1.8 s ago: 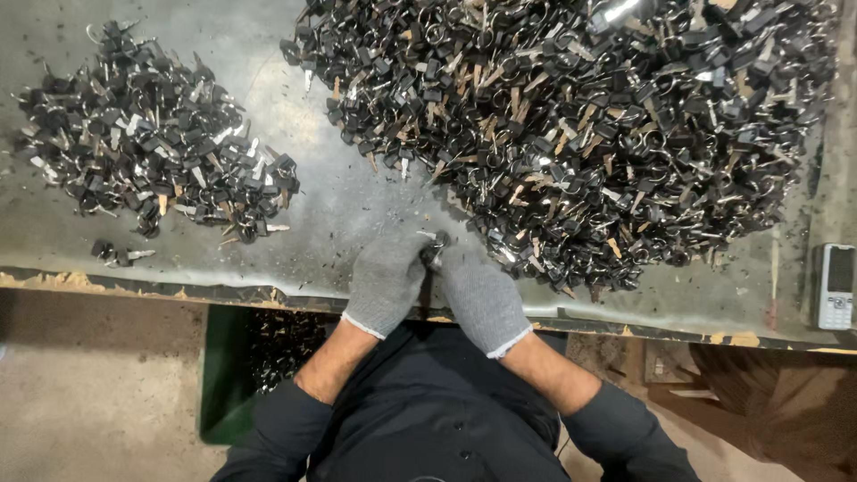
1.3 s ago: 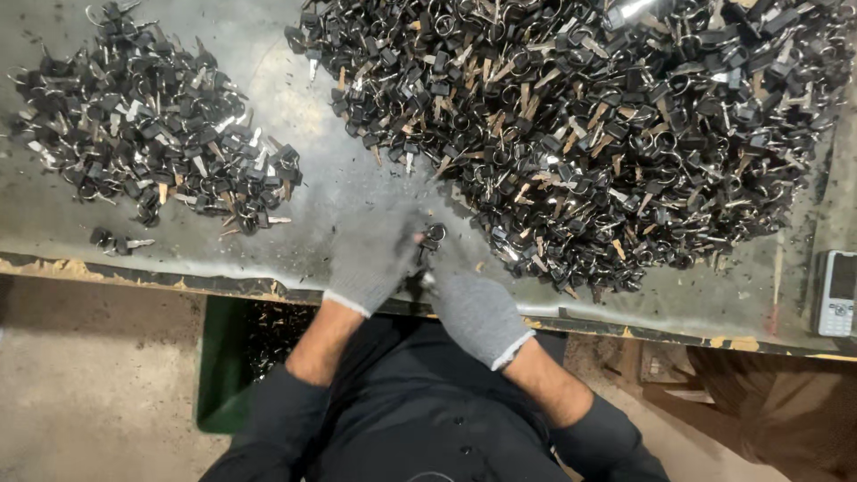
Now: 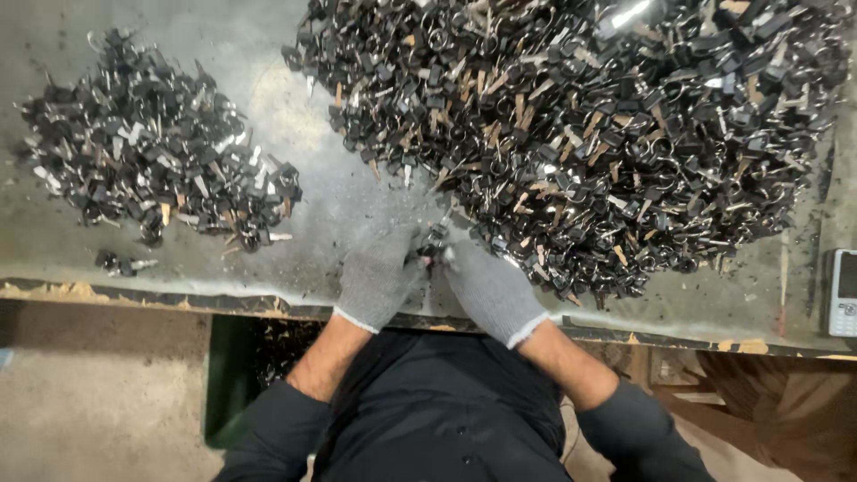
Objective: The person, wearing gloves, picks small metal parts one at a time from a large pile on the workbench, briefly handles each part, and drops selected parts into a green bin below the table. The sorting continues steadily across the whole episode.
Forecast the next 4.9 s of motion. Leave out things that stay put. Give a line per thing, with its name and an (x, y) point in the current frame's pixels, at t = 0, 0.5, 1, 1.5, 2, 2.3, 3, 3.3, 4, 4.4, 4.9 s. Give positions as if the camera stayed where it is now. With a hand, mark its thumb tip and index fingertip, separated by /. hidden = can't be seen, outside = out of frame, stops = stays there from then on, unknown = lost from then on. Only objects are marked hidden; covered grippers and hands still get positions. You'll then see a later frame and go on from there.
black-headed keys on a ring: (433, 241) (433, 242) (429, 243) (438, 253) (360, 245) hidden hidden hidden hidden hidden hidden
black-headed keys on a ring: (407, 165) (407, 165) (407, 165) (407, 165) (407, 165) (399, 167) (443, 245) (442, 242) (441, 241) (447, 232) (447, 247)
left hand: (423, 259)/(417, 227) (421, 258)/(422, 241) (420, 267)/(417, 237) (415, 270)/(411, 272) (376, 228)/(373, 238) (418, 170)/(408, 165) (421, 262)/(426, 247) (421, 264)/(423, 251) (425, 264)/(431, 238) (417, 263)/(437, 245) (425, 270)/(421, 268)
right hand: (451, 270)/(464, 260) (450, 268)/(452, 235) (439, 265)/(447, 242) (445, 278)/(456, 267) (443, 277)/(457, 254) (438, 282)/(452, 256) (441, 278)/(456, 258) (452, 269)/(459, 255) (447, 267)/(457, 254) (450, 275)/(453, 258) (459, 287)/(466, 265)

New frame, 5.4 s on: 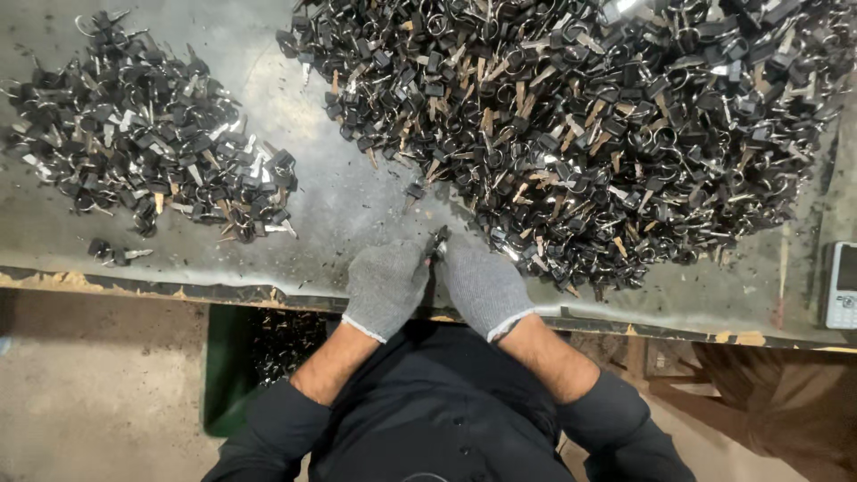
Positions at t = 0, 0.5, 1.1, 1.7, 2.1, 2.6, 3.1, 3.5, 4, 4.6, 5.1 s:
black-headed keys on a ring: (438, 242) (441, 246) (431, 232) (439, 224) (436, 235) (433, 231) (433, 234) (434, 232) (439, 242) (395, 243) hidden
black-headed keys on a ring: (415, 190) (415, 190) (415, 190) (415, 190) (415, 190) (415, 190) (415, 190) (415, 190) (415, 190) (415, 190) (426, 231)
left hand: (427, 262)/(418, 258) (432, 266)/(425, 257) (430, 243)/(423, 224) (421, 248)/(423, 234) (423, 251)/(419, 221) (420, 251)/(427, 232) (421, 253)/(425, 228) (411, 252)/(428, 226) (421, 261)/(414, 258) (409, 238)/(399, 241) (427, 247)/(427, 230)
right hand: (440, 261)/(456, 240) (451, 270)/(465, 252) (452, 273)/(465, 247) (455, 254)/(459, 234) (444, 260)/(451, 255) (445, 258)/(449, 227) (442, 252)/(453, 246) (437, 263)/(442, 256) (458, 272)/(466, 262) (446, 262)/(461, 257) (445, 262)/(455, 230)

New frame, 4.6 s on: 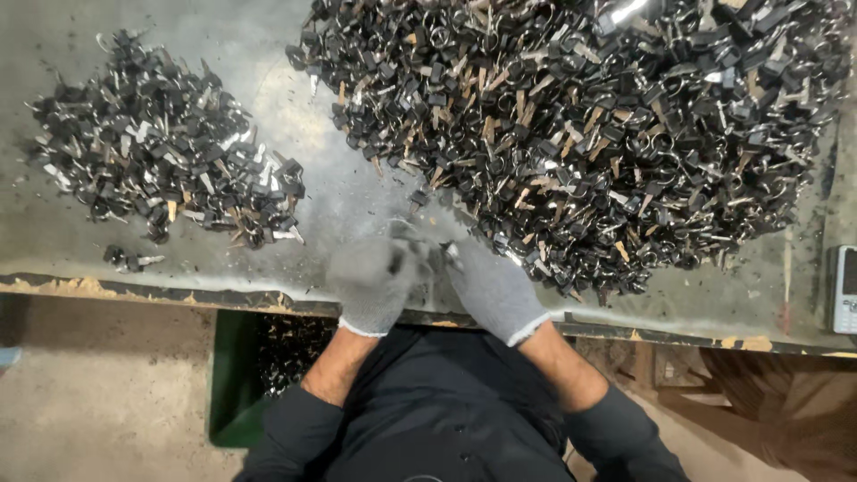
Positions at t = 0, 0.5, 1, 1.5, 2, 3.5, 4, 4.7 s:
black-headed keys on a ring: (419, 198) (430, 237) (444, 232) (440, 227) (436, 232) (438, 237) (439, 255) (449, 244)
left hand: (413, 243)/(403, 246) (431, 252)/(431, 235) (425, 252)/(425, 240) (430, 247)/(423, 239) (425, 250)/(426, 235) (424, 264)/(414, 263) (423, 267)/(414, 265) (440, 247)/(440, 210)
right hand: (449, 267)/(464, 263) (448, 267)/(457, 236) (441, 256)/(457, 242) (449, 264)/(458, 237) (443, 259)/(453, 229) (456, 270)/(467, 246) (449, 280)/(461, 243) (448, 283)/(458, 275)

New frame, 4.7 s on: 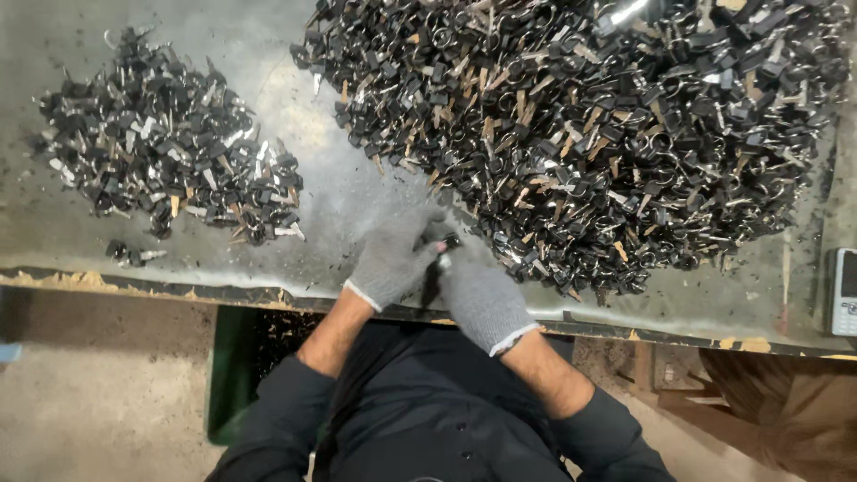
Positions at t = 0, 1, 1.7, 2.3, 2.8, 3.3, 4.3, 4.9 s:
black-headed keys on a ring: (449, 242) (433, 238) (437, 256) (435, 248) (304, 188) stops
black-headed keys on a ring: hidden hidden hidden hidden (427, 184) (442, 236) (440, 243) (445, 233)
left hand: (439, 245)/(440, 209) (417, 254)/(423, 232) (425, 265)/(413, 260) (417, 255)/(411, 257) (444, 186)/(438, 164) (425, 256)/(424, 230) (428, 256)/(427, 242) (421, 252)/(434, 230)
right hand: (447, 282)/(457, 274) (452, 264)/(455, 224) (450, 279)/(458, 233) (441, 269)/(458, 249) (457, 281)/(467, 242) (444, 269)/(452, 240) (448, 268)/(452, 255) (454, 256)/(464, 244)

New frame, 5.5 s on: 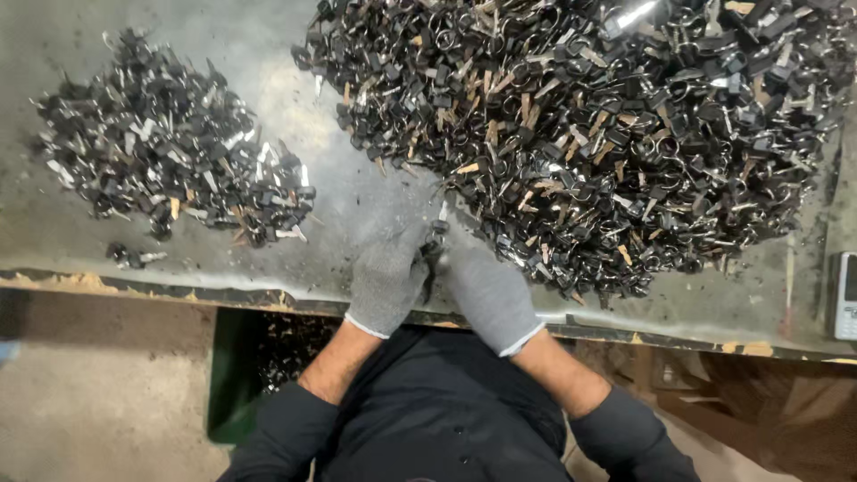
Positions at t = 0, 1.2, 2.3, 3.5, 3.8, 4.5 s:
black-headed keys on a ring: (437, 234) (436, 249) (432, 234) (441, 240) (437, 236) (440, 252)
left hand: (418, 257)/(429, 226) (434, 269)/(417, 275) (420, 260)/(422, 245) (424, 260)/(430, 239) (419, 261)/(422, 227) (427, 265)/(416, 261)
right hand: (461, 270)/(455, 243) (442, 274)/(457, 260) (441, 261)/(450, 240) (450, 265)/(458, 244) (455, 263)/(457, 236) (454, 281)/(461, 258)

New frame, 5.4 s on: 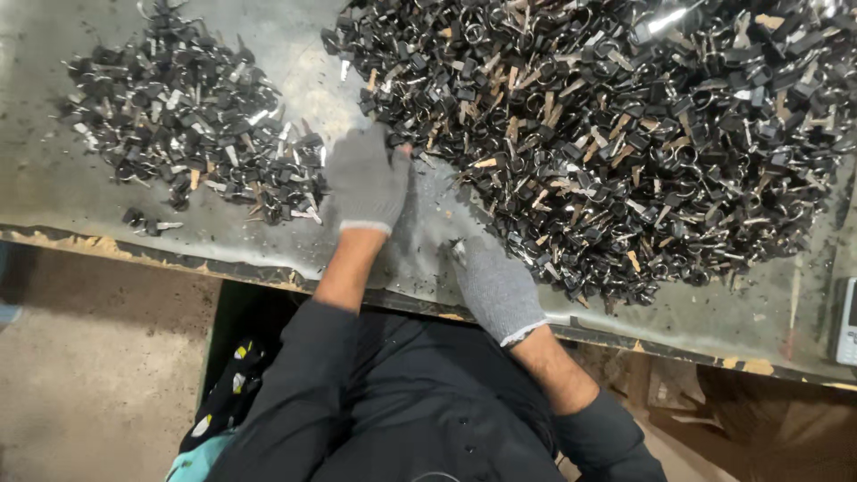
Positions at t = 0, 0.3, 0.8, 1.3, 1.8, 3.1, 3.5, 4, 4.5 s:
black-headed keys on a ring: (361, 203) (330, 188) stops
black-headed keys on a ring: (394, 139) (453, 228) (451, 232) (456, 227) (454, 230) (471, 246) (463, 245) (462, 242) (459, 238)
left hand: (400, 151)/(379, 138) (455, 230)/(458, 218) (441, 247)/(445, 234) (437, 250)/(443, 237) (434, 252)/(450, 237) (457, 248)/(464, 227) (450, 256)/(450, 239) (439, 257)/(444, 244) (439, 260)/(456, 228)
right hand: (458, 268)/(474, 249) (456, 288)/(468, 262) (453, 261)/(463, 234) (464, 256)/(473, 228) (457, 255)/(474, 222) (472, 274)/(486, 252) (469, 283)/(484, 254) (465, 271)/(475, 260) (473, 273)/(476, 260)

